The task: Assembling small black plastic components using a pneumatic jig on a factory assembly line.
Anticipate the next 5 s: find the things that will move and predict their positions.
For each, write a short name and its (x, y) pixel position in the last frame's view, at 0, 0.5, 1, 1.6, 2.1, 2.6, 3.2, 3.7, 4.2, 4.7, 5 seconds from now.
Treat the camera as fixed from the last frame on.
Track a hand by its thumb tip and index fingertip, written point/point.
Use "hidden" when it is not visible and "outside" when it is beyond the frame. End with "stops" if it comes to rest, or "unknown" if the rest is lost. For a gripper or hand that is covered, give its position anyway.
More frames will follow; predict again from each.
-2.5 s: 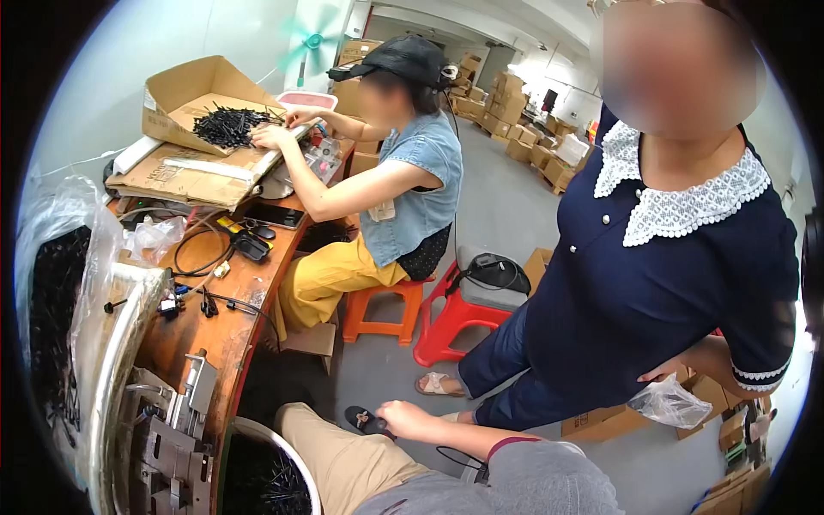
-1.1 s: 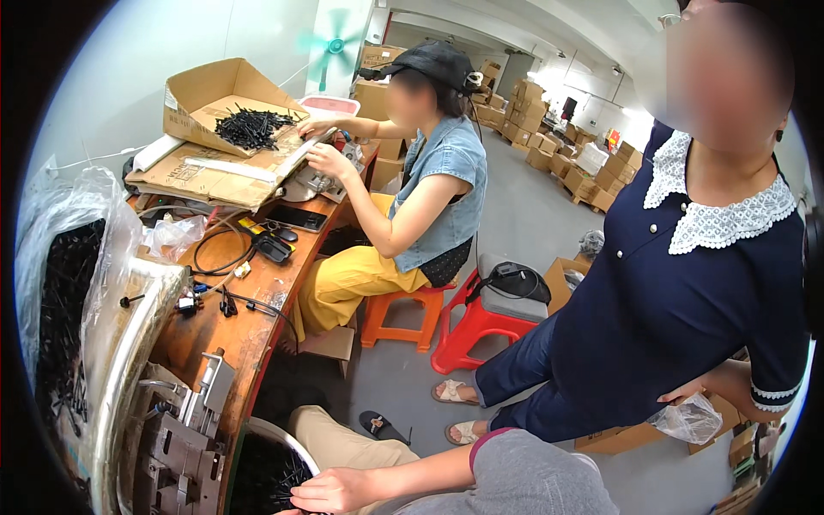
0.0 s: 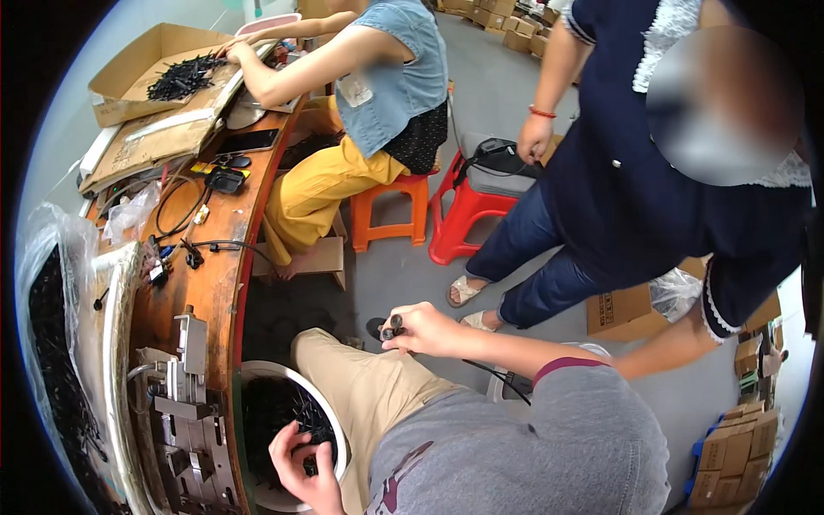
black plastic stem with cap: (394, 326) (362, 414) (351, 424) (351, 435) (329, 461) (323, 469) (327, 433) (327, 438) (326, 446) (309, 460) (297, 470)
left hand: (321, 443)/(292, 427) (363, 424)/(349, 418) (349, 432)/(338, 424) (341, 443)/(325, 437) (330, 464)/(311, 462) (328, 472)/(303, 467) (355, 471)/(348, 468) (369, 467)/(363, 459) (377, 476)/(371, 460) (339, 472)/(316, 470) (327, 483)/(300, 482)
right hand: (384, 347)/(390, 337) (366, 426)/(360, 413) (359, 432)/(347, 420) (350, 428)/(339, 428) (331, 451)/(304, 449) (321, 458)/(292, 453) (313, 425)/(289, 429) (312, 430)/(291, 433) (312, 441)/(291, 444) (320, 459)/(296, 457) (313, 464)/(289, 466)

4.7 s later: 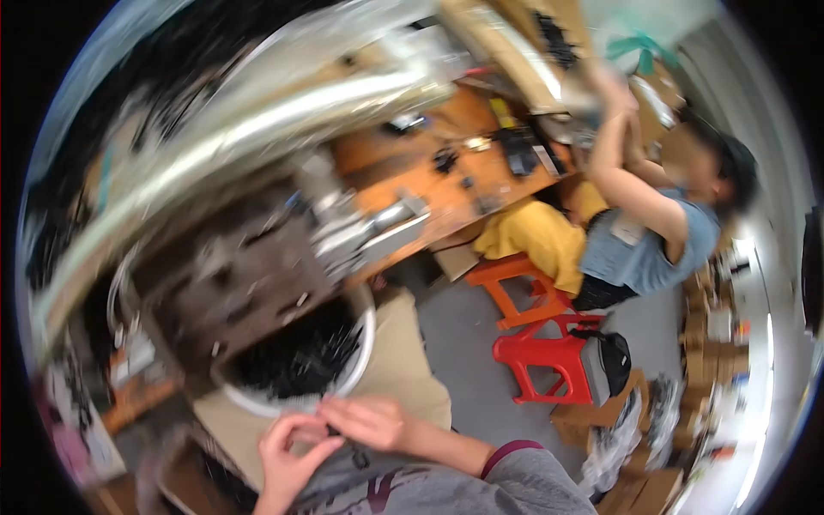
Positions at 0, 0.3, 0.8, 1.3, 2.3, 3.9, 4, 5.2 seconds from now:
black plastic stem with cap: (334, 424) (316, 427) (354, 386) (350, 380) (384, 374) (379, 336) (376, 340) (285, 390)
black plastic stem with cap: hidden hidden (281, 405) (250, 353) (234, 299) (227, 307) (230, 306) hidden
left hand: (336, 444)/(318, 422) (338, 458)/(320, 439) (271, 404)/(260, 389) (275, 398)/(267, 376) (264, 364)/(252, 348) (268, 376)/(253, 360) (269, 374)/(255, 359) (300, 417)/(283, 384)
right hand: (338, 422)/(326, 405) (338, 428)/(322, 414) (306, 388)/(293, 378) (315, 391)/(303, 380) (344, 369)/(336, 366) (348, 367)/(347, 306) (356, 383)/(351, 306) (305, 403)/(289, 395)

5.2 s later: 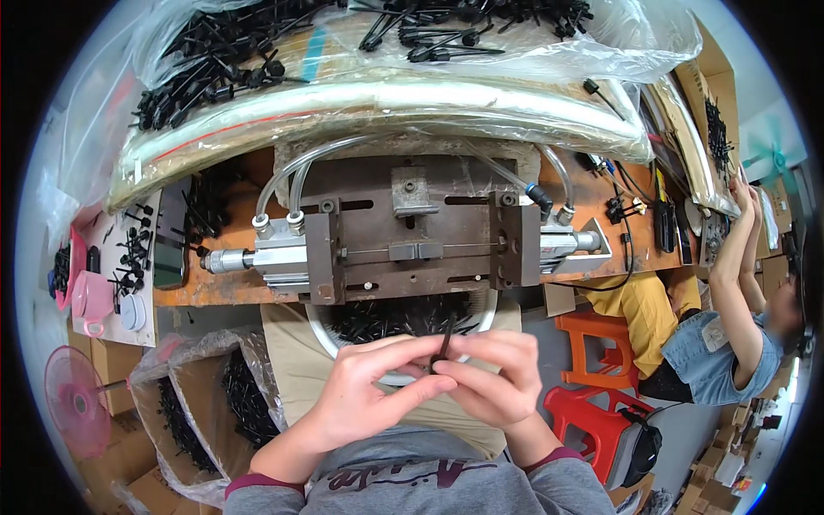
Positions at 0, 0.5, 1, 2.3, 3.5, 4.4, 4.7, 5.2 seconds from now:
black plastic stem with cap: (442, 350) (555, 193) (610, 95) stops
left hand: (443, 383)/(442, 344) (471, 370)/(455, 284) (410, 396)/(417, 347) (318, 300)/(319, 281) (309, 275)/(309, 266) (325, 327)/(316, 292) (372, 369)/(354, 322) (367, 376)/(350, 335)
right hand: (443, 371)/(449, 357) (604, 254)/(607, 242) (622, 109)/(630, 102) (454, 363)/(454, 359) (442, 359)/(443, 357) (501, 334)/(509, 326) (489, 52)/(475, 25) (435, 59)/(425, 49)

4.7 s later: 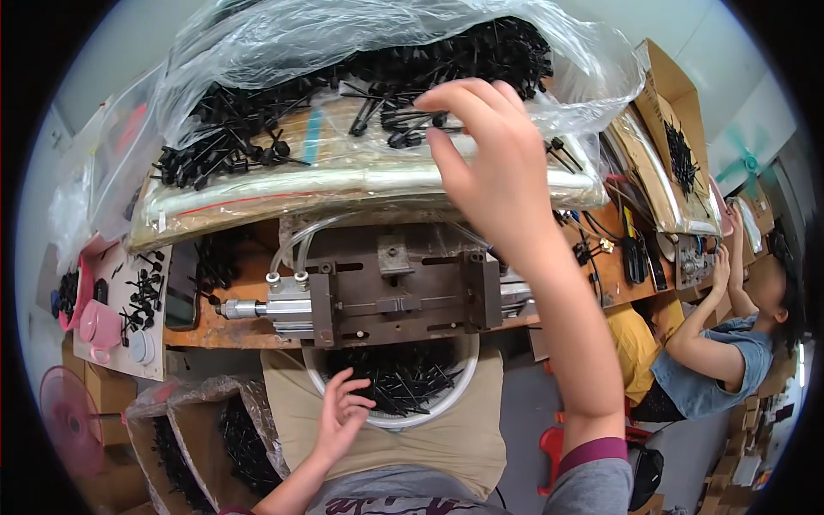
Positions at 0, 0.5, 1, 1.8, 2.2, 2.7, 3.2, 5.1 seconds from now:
bunch of black plastic stems: hidden hidden hidden (469, 205) (430, 384) (484, 375) (479, 380) (492, 371)
left hand: (363, 412)/(346, 370) (359, 417)/(343, 381) (355, 419)/(341, 383) (376, 418)/(366, 385) (414, 413)/(413, 381) (404, 365)/(401, 344) (401, 359)/(400, 341) (403, 373)/(404, 349)
right hand: (444, 138)/(432, 118) (408, 136)/(400, 126) (410, 136)/(403, 120) (423, 211)/(418, 165) (424, 373)/(414, 340) (454, 344)/(459, 332) (454, 360)/(464, 345) (471, 348)/(468, 335)

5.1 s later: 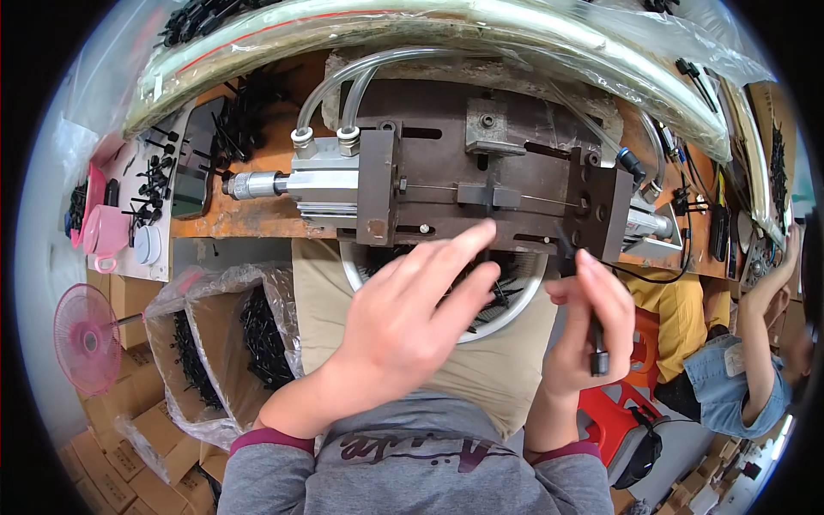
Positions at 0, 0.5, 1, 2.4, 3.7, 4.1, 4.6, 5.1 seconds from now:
bunch of black plastic stems: (594, 324) (593, 326) (575, 334) (601, 311) (411, 295) (448, 342) hidden hidden
black plastic stem with cap: (489, 200) (490, 180) (516, 245) hidden hidden hidden hidden hidden
black plastic stem with cap: hidden hidden hidden hidden (492, 181) (488, 222) hidden hidden
left hand: (476, 297)/(488, 265) (474, 275)/(483, 247) (479, 311)/(493, 283) (475, 275)/(482, 250) (418, 297)/(455, 302) (444, 339)/(500, 346) (316, 263)/(334, 240) unknown
right hand: (572, 283)/(577, 267) (580, 294)/(602, 282) (562, 295)/(573, 284) (596, 392)/(642, 273) (501, 278)/(491, 250) (479, 299)/(462, 273) (524, 295)/(516, 256) (513, 314)/(509, 297)

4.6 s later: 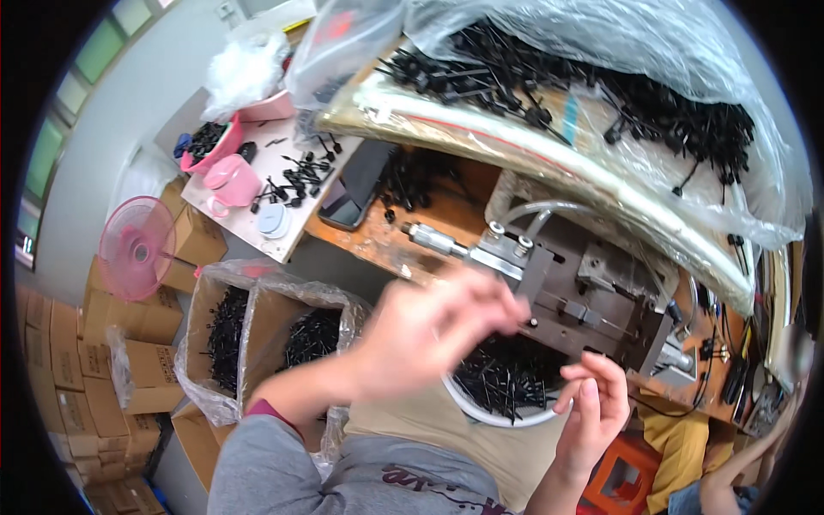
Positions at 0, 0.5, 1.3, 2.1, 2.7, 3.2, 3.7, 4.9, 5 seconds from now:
left hand: (495, 312)/(507, 304) outside outside (532, 420)/(546, 375) (419, 360)/(425, 346) (400, 353)/(409, 348) outside outside outside
right hand: (586, 381)/(588, 355) (567, 399)/(568, 387) (495, 415)/(495, 406) (504, 427)/(505, 418) (459, 415)/(462, 406) (475, 433)/(475, 425) (454, 401)/(455, 382) (640, 134)/(635, 115) (626, 136)/(616, 104)

